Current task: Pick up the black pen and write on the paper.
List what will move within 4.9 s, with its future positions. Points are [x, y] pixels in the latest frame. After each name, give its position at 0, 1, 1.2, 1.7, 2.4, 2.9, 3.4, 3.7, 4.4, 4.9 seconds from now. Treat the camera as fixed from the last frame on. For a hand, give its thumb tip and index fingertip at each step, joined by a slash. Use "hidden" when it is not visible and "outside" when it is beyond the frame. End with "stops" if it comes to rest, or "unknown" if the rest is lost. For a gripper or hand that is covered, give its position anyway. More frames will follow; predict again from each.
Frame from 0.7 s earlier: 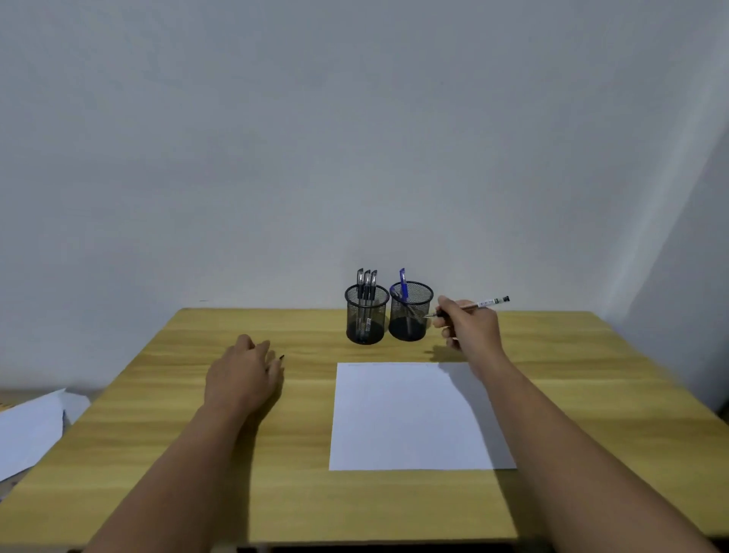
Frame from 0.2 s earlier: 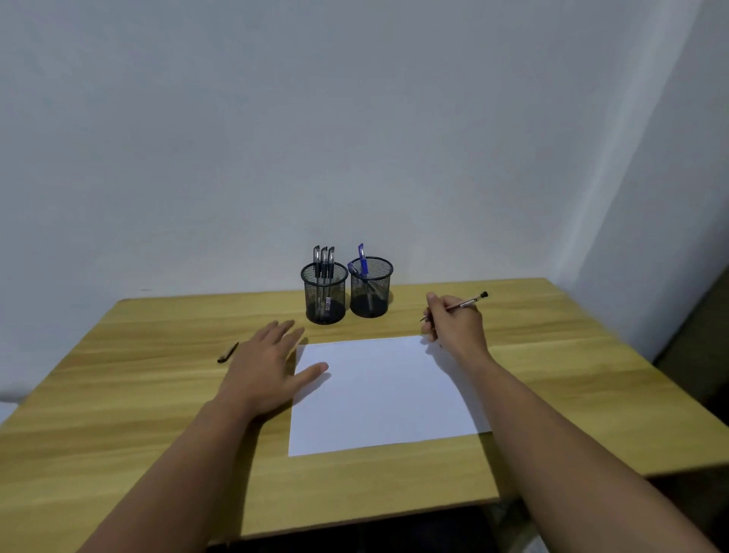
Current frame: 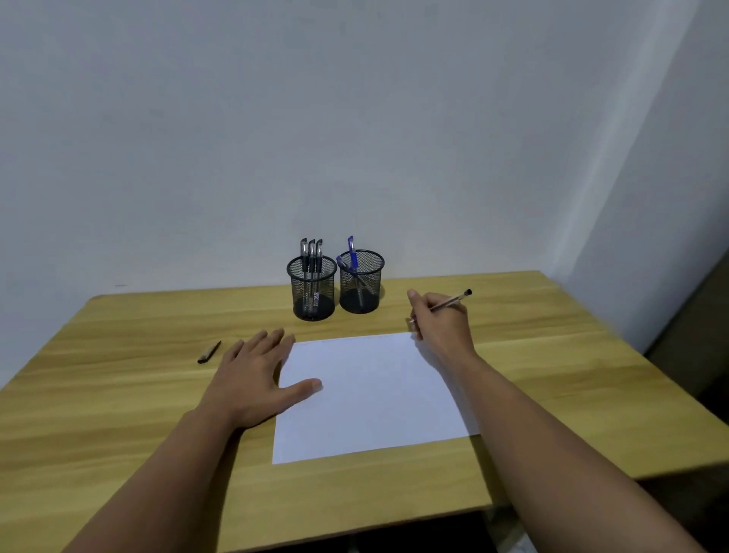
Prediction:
black pen: [441, 306] [429, 319] [433, 318] [432, 318] [440, 315] [436, 316] [437, 316] [464, 312] [461, 287] [425, 285]
left hand: [314, 380]/[292, 331] [315, 383]/[298, 336] [314, 383]/[298, 336] [313, 383]/[296, 336] [314, 383]/[297, 337] [314, 384]/[297, 337] [313, 383]/[297, 337] [313, 383]/[297, 337] [282, 350]/[268, 326] [212, 353]/[214, 350]
right hand: [409, 296]/[419, 324] [401, 317]/[413, 339] [405, 317]/[415, 338] [409, 321]/[417, 340] [420, 317]/[425, 336] [417, 321]/[423, 339] [422, 320]/[428, 338] [442, 315]/[440, 320] [422, 277]/[439, 296] [421, 255]/[386, 290]

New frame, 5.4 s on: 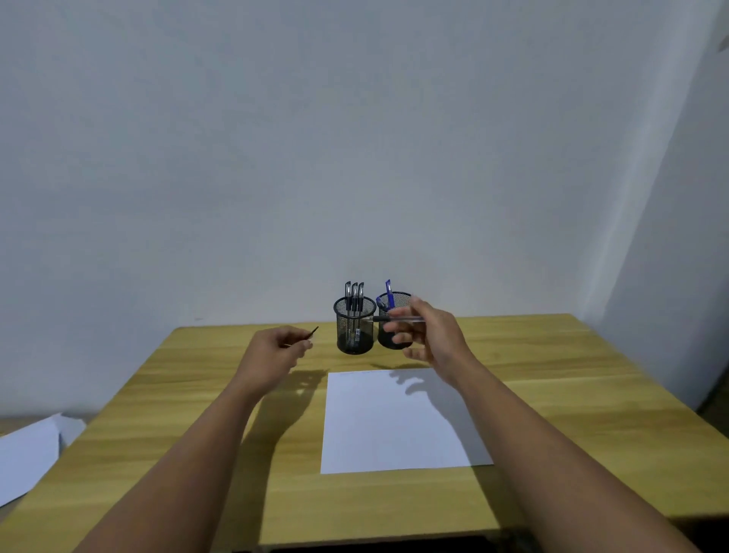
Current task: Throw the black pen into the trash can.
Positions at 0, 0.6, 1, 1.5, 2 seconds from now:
black pen: [398, 319] [377, 328] [384, 326] [579, 327] outside
black pen cap: [310, 335] [334, 328] [361, 320] [569, 299] outside
left hand: [307, 344]/[311, 340] [325, 326]/[338, 325] [351, 317]/[352, 315] [555, 334]/[538, 307] outside/[707, 433]
right hand: [407, 299]/[390, 315] [384, 323]/[380, 326] [389, 338]/[387, 333] [576, 337]/[577, 339] outside

